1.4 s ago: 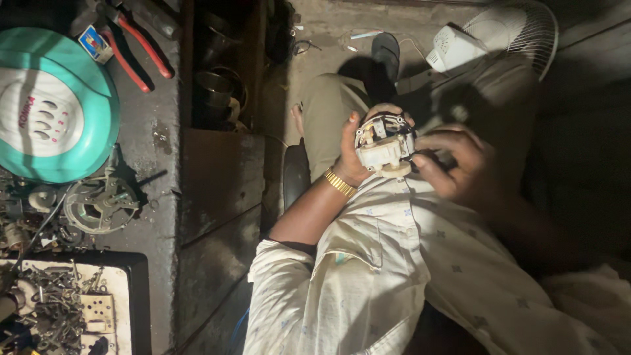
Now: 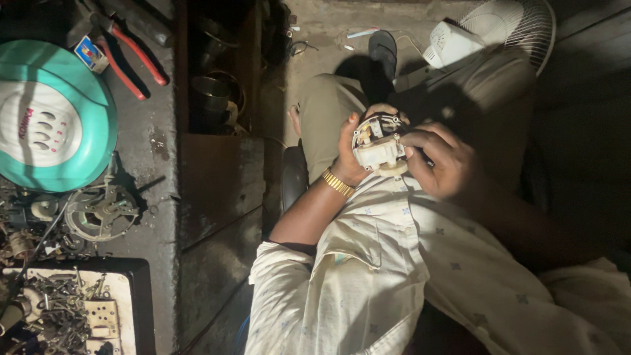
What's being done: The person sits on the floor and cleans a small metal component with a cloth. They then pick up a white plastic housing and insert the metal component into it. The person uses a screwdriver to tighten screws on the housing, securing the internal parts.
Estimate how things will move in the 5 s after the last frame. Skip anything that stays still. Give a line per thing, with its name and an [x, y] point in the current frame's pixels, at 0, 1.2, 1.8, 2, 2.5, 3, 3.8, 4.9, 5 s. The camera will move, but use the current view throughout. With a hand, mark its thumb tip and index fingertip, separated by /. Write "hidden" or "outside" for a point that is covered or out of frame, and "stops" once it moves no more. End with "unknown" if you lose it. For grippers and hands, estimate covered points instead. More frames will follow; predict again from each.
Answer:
metal motor end housing with white plastic gearbox: [381, 149] [384, 152] [395, 141] [403, 139] [401, 133] [361, 157] [404, 132] [408, 140] [408, 138]
motor stator with copper windings: [375, 130] [374, 135] [379, 125] [385, 118] [366, 124] [101, 159] [122, 133] stops
left hand: [352, 112]/[392, 112] [354, 111]/[395, 112] [359, 107]/[395, 105] [370, 108]/[394, 101] [346, 99]/[363, 87] [131, 129]/[98, 131] [415, 161]/[389, 104] [418, 159]/[408, 123] [418, 159]/[407, 122]
right hand: [409, 149]/[406, 139] [410, 157]/[411, 138] [406, 167]/[414, 122] [395, 168]/[414, 116] [401, 147]/[410, 113] [363, 174]/[363, 131] [406, 154]/[418, 91] [428, 139]/[425, 127] [425, 138]/[421, 129]

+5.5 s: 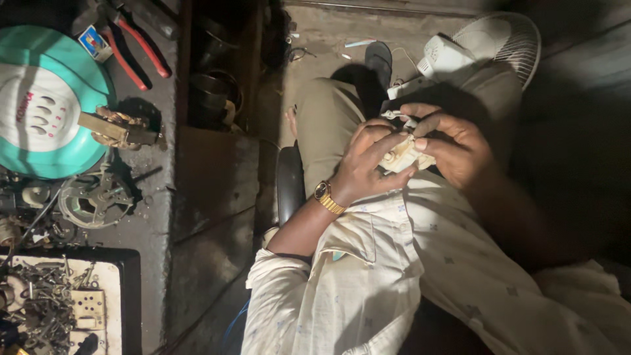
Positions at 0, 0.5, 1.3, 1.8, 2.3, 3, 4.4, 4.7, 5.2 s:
metal motor end housing with white plastic gearbox: [403, 148] [403, 147] [399, 147] [400, 146] [399, 145] [397, 145] [394, 126] [395, 122] [387, 139]
left hand: [412, 167]/[404, 134] [412, 167]/[402, 131] [410, 167]/[399, 131] [409, 165]/[399, 130] [409, 164]/[398, 129] [409, 163]/[398, 129] [407, 159]/[400, 128] [404, 157]/[395, 125] [389, 155]/[385, 110]
right hand: [423, 147]/[418, 138] [425, 146]/[420, 132] [417, 155]/[414, 130] [417, 152]/[413, 129] [418, 152]/[414, 126] [418, 150]/[409, 130] [404, 153]/[420, 125] [396, 151]/[409, 120] [404, 159]/[398, 130]

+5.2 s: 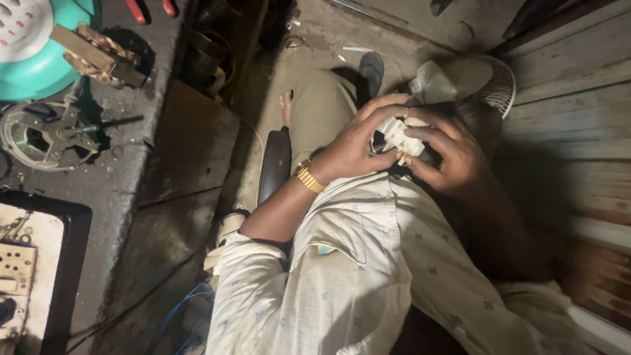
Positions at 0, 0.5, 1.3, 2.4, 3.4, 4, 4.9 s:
metal motor end housing with white plastic gearbox: [398, 137] [383, 116] [355, 110] [353, 119] [402, 121] [388, 114] [379, 109]
green-handled screwdriver: hidden hidden outside [389, 82] [440, 168] [429, 158] [422, 155]
left hand: [397, 153]/[406, 108] [388, 131]/[371, 85] [356, 123]/[345, 91] [347, 118]/[340, 97] [397, 130]/[389, 108] [391, 127]/[388, 107] [384, 124]/[375, 108]
right hand: [408, 159]/[412, 130] [398, 129]/[390, 84] outside [401, 100]/[404, 93] [444, 182]/[452, 179] [434, 171]/[439, 167] [427, 166]/[425, 165]

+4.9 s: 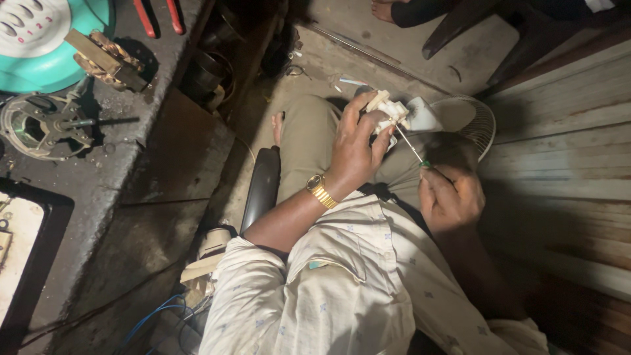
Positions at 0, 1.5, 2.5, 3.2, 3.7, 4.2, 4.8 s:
metal motor end housing with white plastic gearbox: [387, 115] [387, 118] [386, 117] [386, 117] [387, 118] [387, 121] [386, 132]
green-handled screwdriver: [422, 161] [421, 163] [420, 163] [419, 163] [417, 163] [416, 165] [405, 173]
left hand: [390, 130]/[384, 113] [390, 131]/[384, 115] [389, 133]/[385, 119] [389, 133]/[384, 121] [391, 133]/[386, 123] [389, 136]/[386, 125] [384, 144]/[383, 133]
right hand: [426, 171]/[425, 168] [421, 174]/[427, 169] [419, 169]/[433, 174] [414, 173]/[431, 174] [413, 173]/[427, 171] [415, 174]/[426, 173] [405, 179]/[420, 175]

